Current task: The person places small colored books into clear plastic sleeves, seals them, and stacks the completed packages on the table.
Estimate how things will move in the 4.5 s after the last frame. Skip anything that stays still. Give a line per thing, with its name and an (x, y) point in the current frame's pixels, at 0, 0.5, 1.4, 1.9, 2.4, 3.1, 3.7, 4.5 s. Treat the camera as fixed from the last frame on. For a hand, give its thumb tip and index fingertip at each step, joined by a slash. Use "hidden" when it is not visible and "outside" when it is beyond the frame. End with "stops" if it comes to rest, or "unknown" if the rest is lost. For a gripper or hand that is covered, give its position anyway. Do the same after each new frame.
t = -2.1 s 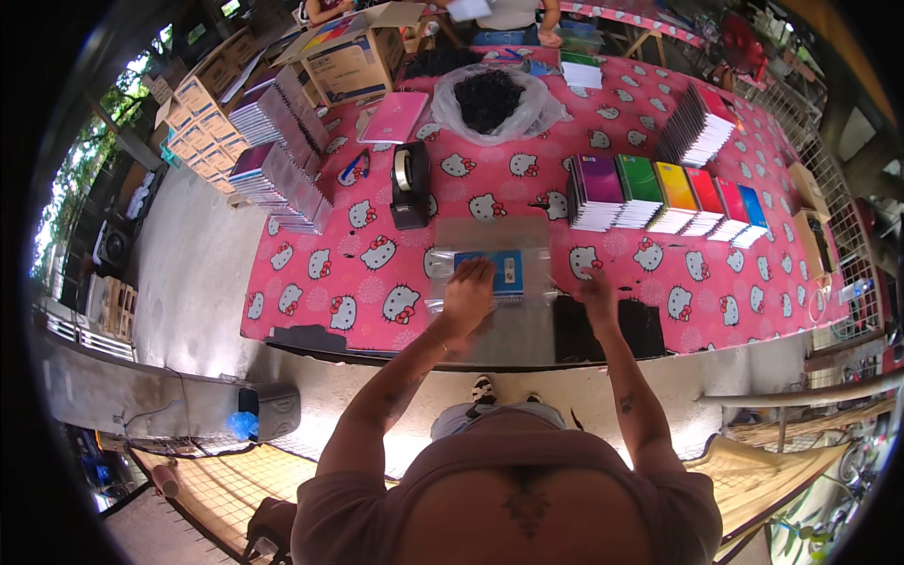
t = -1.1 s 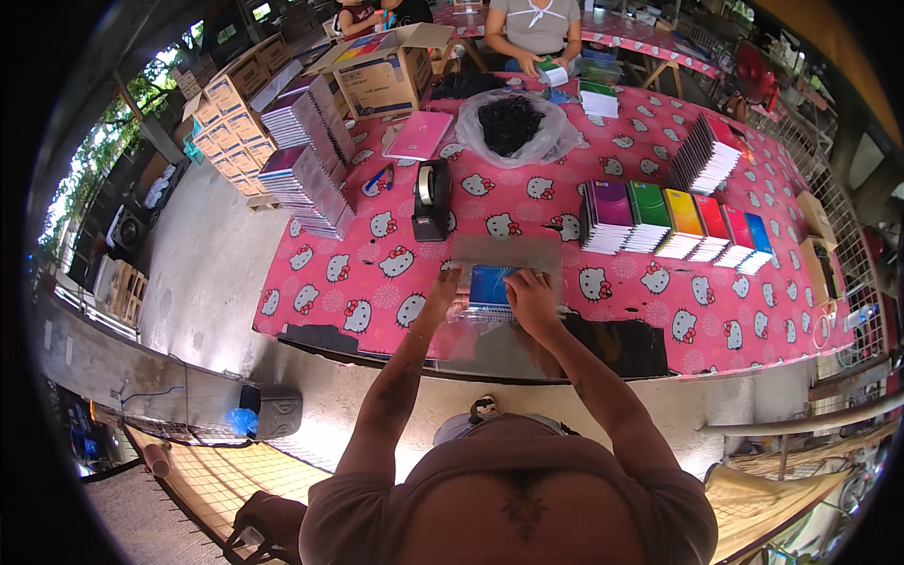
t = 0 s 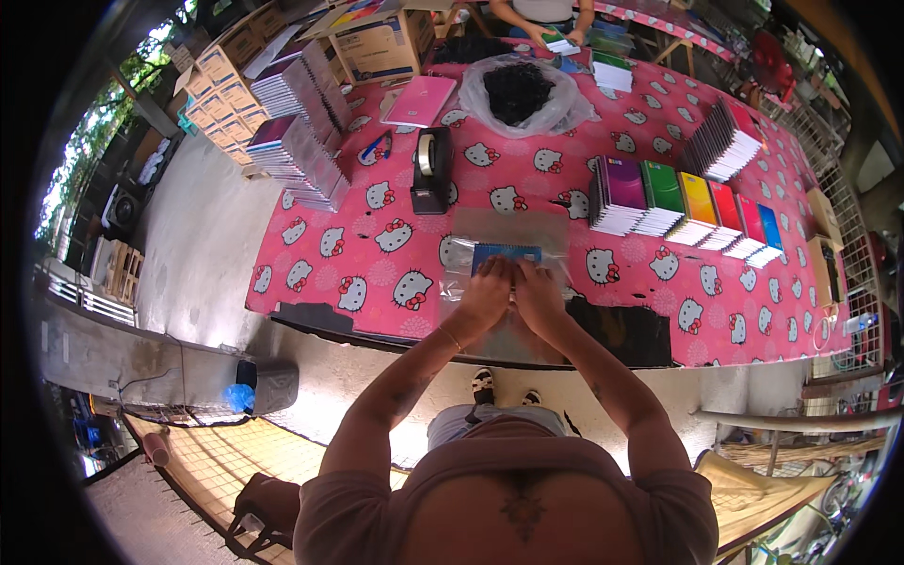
plastic-wrapped bundle of small notebooks: (506, 266) (512, 269) (504, 269) (524, 263) (511, 259) (508, 266) (510, 269) (522, 260)
left hand: (503, 283)/(508, 266) (420, 191)/(419, 186) (503, 266)/(481, 269) (500, 277)/(502, 260) (408, 195)/(404, 187) (415, 199)/(417, 204) (437, 219)/(436, 212) (505, 248)/(513, 241)
right hand: (513, 297)/(515, 269) (518, 298)/(521, 274) (510, 302)/(516, 278) (532, 202)/(523, 226) (528, 264)/(525, 240) (491, 273)/(494, 246) (490, 276)/(497, 250) (565, 242)/(569, 211)

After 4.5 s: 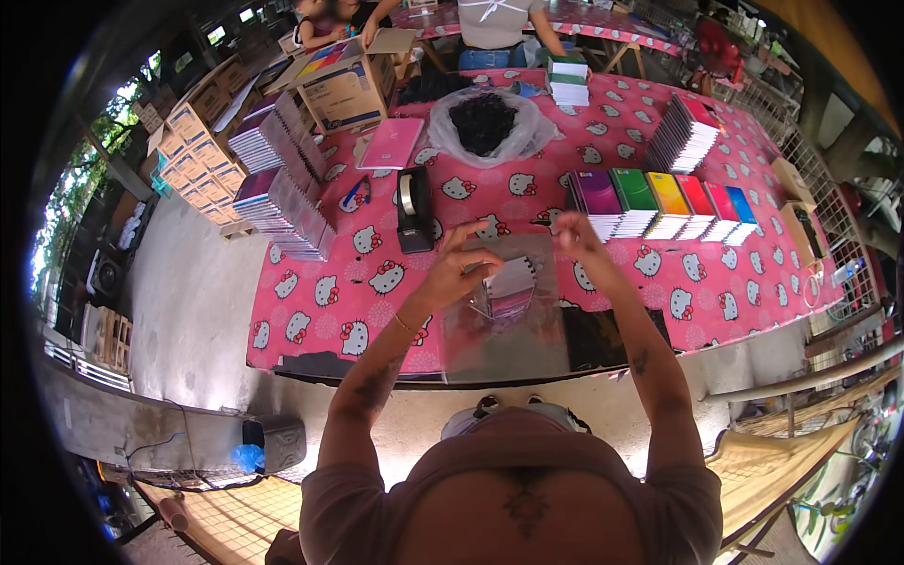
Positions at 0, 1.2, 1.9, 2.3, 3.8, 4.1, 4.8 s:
plastic-wrapped bundle of small notebooks: (510, 281) (505, 301) (502, 284) (496, 285) (514, 277) (517, 284) (519, 291)
left hand: (493, 273)/(499, 265) (490, 306)/(496, 286) (450, 250)/(443, 245) (397, 227)/(398, 227) (509, 292)/(484, 265) (498, 295)/(488, 270) (409, 224)/(408, 223)
right hand: (548, 257)/(545, 228) (516, 297)/(507, 281) (502, 278)/(508, 253) (507, 278)/(512, 254) (527, 301)/(503, 296) (522, 299)/(526, 266) (511, 275)/(518, 256)

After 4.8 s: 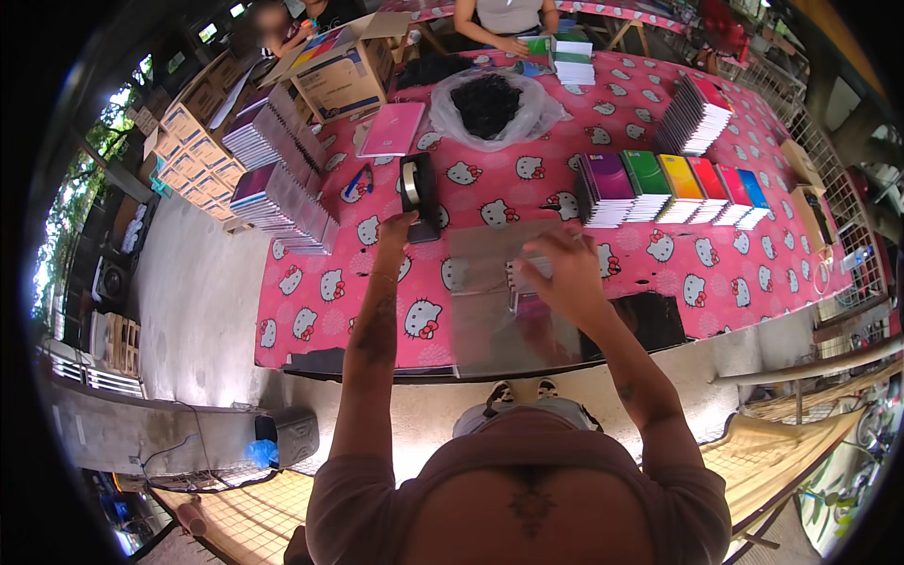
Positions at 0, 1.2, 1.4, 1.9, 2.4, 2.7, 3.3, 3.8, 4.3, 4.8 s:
left hand: (413, 211)/(412, 210) (478, 272)/(484, 256) (503, 269)/(512, 251) (521, 267)/(525, 262) (518, 245)/(511, 223) (519, 258)/(515, 228) (523, 301)/(513, 231) (505, 273)/(498, 245) (519, 289)/(527, 270) (529, 273)/(523, 266)
right hand: (524, 266)/(531, 245) (503, 294)/(508, 271) (506, 300)/(510, 270) (540, 321)/(533, 284) (550, 265)/(549, 241) (527, 260)/(524, 241) (529, 273)/(522, 232) (525, 283)/(523, 240) (536, 286)/(533, 271) (534, 281)/(539, 255)

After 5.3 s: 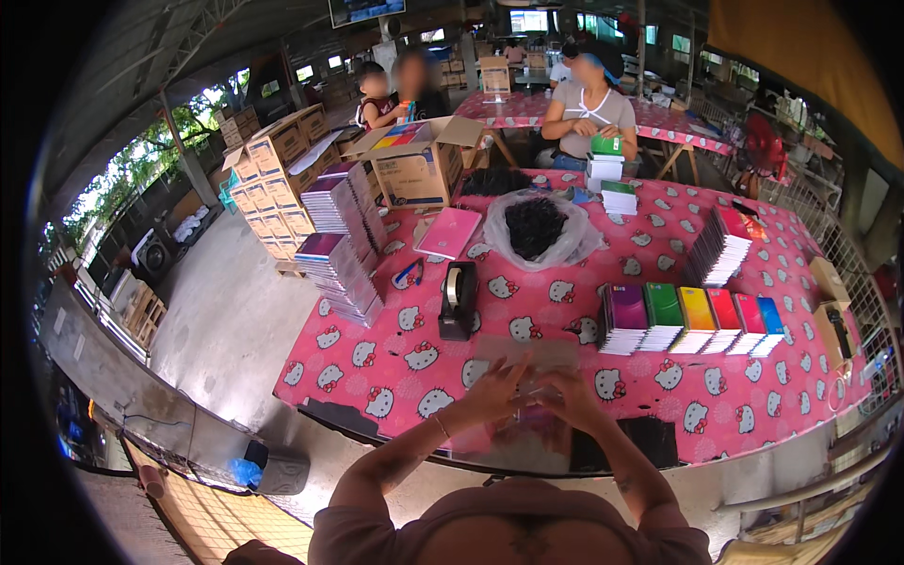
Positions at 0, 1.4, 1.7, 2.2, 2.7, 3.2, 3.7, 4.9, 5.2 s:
plastic-wrapped bundle of small notebooks: (538, 400) (546, 395) (538, 401) (540, 397) (539, 395) (301, 234) (325, 237) (313, 218) (317, 219)
tall stack of wrapped purple notebook packs: (340, 281) (340, 281) (340, 281) (340, 281) (340, 281) (340, 281) (346, 275) (335, 252) (339, 254)
left hand: (533, 397)/(537, 364) (459, 314)/(459, 314) (436, 340)/(431, 343) (539, 375)/(528, 368) (523, 420)/(517, 382) (289, 225)/(274, 242) (386, 321)/(356, 321) (362, 293)/(343, 292) (367, 293)/(346, 293)
right hand: (542, 401)/(540, 382) (556, 382)/(561, 372) (550, 386)/(556, 374) (551, 384)/(557, 368) (568, 398)/(557, 386) (572, 416)/(576, 404) (630, 435)/(639, 432) stops

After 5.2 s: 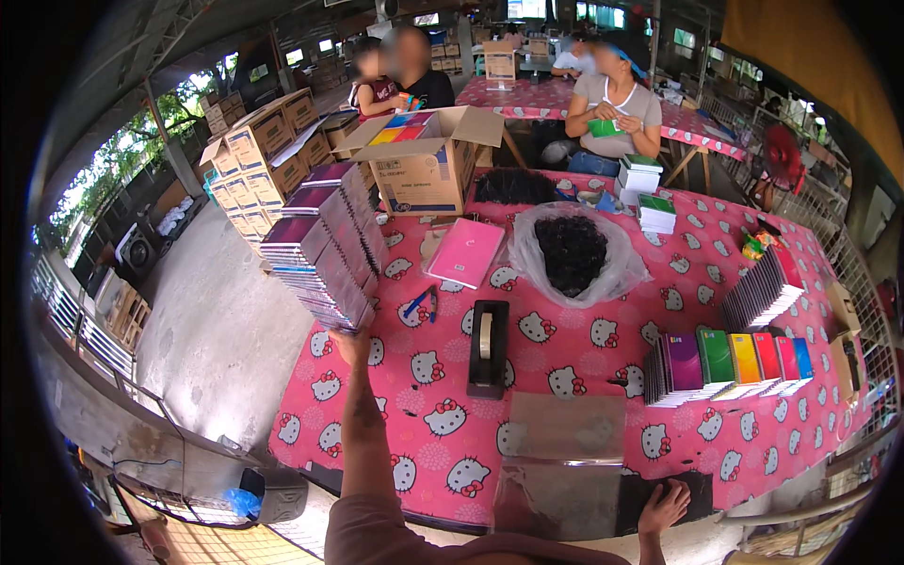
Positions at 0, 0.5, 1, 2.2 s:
left hand: (361, 324)/(334, 324) (356, 335)/(335, 326) (389, 353)/(373, 349) (389, 353)/(371, 349)

